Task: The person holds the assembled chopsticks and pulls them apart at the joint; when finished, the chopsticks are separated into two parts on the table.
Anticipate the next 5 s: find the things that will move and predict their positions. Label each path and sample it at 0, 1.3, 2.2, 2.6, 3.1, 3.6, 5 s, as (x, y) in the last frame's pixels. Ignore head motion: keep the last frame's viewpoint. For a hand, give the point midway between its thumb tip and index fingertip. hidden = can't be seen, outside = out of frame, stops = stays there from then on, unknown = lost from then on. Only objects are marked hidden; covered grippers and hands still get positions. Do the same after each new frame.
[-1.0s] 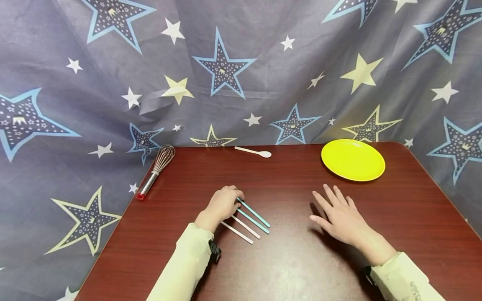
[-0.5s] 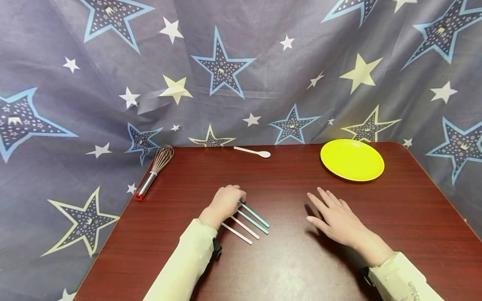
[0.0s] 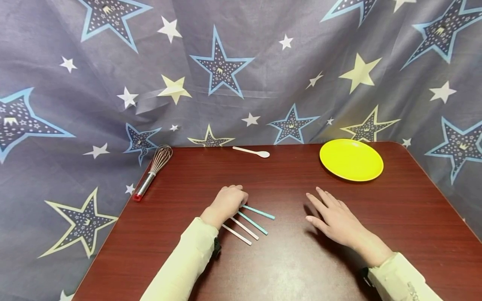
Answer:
blue chopstick tip half: (247, 207) (262, 205) (280, 214) (278, 211) (275, 207) (273, 203) (280, 202)
blue chopstick handle half: (263, 213) (283, 207) (294, 215) (289, 217) (291, 219) (303, 209) (301, 224)
left hand: (235, 204) (249, 203) (271, 213) (279, 219) (279, 220) (265, 205) (270, 200)
right hand: (302, 205) (298, 207) (286, 216) (287, 221) (289, 222) (298, 212) (298, 224)

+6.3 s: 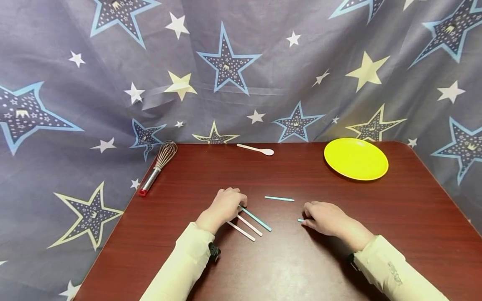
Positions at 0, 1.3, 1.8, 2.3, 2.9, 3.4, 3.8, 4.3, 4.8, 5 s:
blue chopstick tip half: (245, 211) (248, 209) (255, 207) (271, 213) (278, 218) (289, 222) (291, 224) stops
blue chopstick handle half: (261, 222) (261, 221) (267, 219) (286, 222) (288, 221) (289, 220) (291, 222) stops
left hand: (238, 207) (240, 205) (243, 203) (258, 206) (263, 212) (274, 219) (279, 225) stops
right hand: (301, 219) (303, 217) (298, 207) (286, 211) (282, 222) (288, 224) (291, 226) stops

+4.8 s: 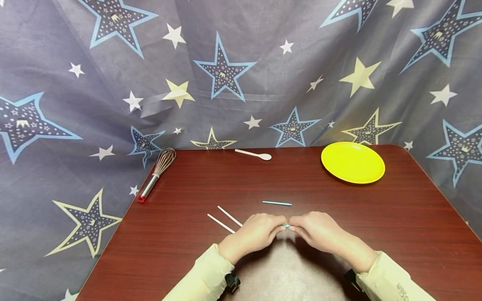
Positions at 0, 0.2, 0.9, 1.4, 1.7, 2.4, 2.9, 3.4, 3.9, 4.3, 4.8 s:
blue chopstick tip half: (285, 226) (285, 226) (285, 225) (286, 227) (285, 227) (286, 227) (286, 227) (286, 226) (284, 224) (279, 216) (271, 205)
blue chopstick handle half: (288, 226) (288, 226) (288, 226) (288, 228) (288, 228) (289, 228) (290, 228) (290, 228) (291, 228) (296, 223) (301, 221)
left hand: (279, 230) (279, 229) (281, 227) (281, 229) (280, 230) (280, 230) (280, 230) (280, 229) (280, 228) (273, 217) (265, 206)
right hand: (289, 230) (289, 230) (289, 229) (288, 231) (289, 232) (288, 232) (289, 233) (290, 232) (287, 229) (295, 227) (296, 222)

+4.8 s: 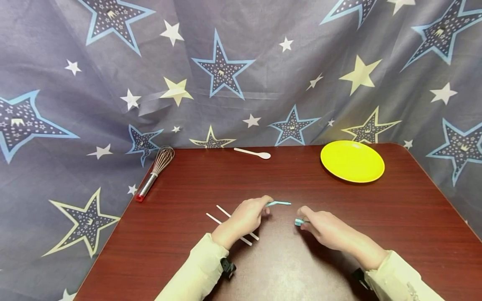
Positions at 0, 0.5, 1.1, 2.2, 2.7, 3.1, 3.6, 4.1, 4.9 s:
blue chopstick tip half: (270, 204) (271, 203) (272, 204) (282, 207) (282, 205) (282, 204) (282, 204) (283, 203) (277, 203)
blue chopstick handle half: (300, 221) (303, 226) (305, 230) (305, 231) (303, 230) (303, 228) stops
right hand: (295, 222) (301, 227) (305, 228) (308, 232) (308, 231) (308, 229) stops

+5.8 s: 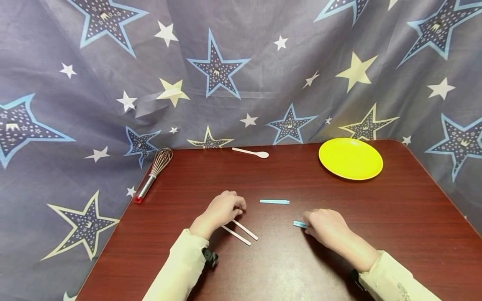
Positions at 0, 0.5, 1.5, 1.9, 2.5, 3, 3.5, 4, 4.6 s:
pink chopstick tip half: (234, 221) (226, 217) (229, 219) (232, 217) (238, 215) (252, 219) (268, 225) (261, 237) (262, 242)
pink chopstick handle half: (248, 231) (247, 231) (251, 228) (252, 225) (258, 223) (274, 228) (284, 236) (270, 265) (278, 263)
left hand: (238, 210) (225, 217) (223, 216) (224, 212) (229, 211) (241, 209) (256, 211) (257, 221) (258, 235)
right hand: (305, 228) (305, 228) (305, 230) (305, 230) (303, 228) (289, 213) (275, 224) (276, 244) (275, 244)

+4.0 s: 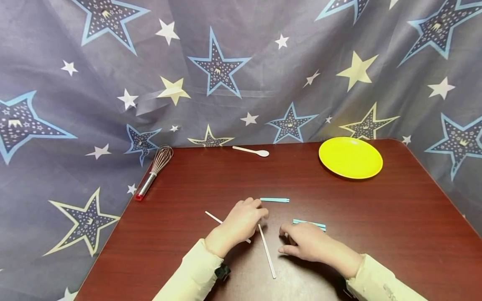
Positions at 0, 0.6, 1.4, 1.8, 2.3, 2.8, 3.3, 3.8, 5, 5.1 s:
pink chopstick tip half: (261, 233) (264, 239) (273, 221) (279, 219) (282, 222) (283, 223) (284, 224) (274, 215) (273, 204) (274, 205)
pink chopstick handle half: (270, 262) (278, 260) (284, 224) (285, 219) (285, 222) (286, 223) (287, 224) (298, 214) (306, 213) (306, 214)
left hand: (257, 219) (258, 233) (259, 217) (272, 221) (279, 223) (279, 223) (279, 226) (269, 217) (264, 203) (264, 204)
right hand: (275, 242) (275, 242) (280, 230) (282, 223) (287, 225) (286, 226) (286, 228) (293, 215) (305, 213) (304, 214)

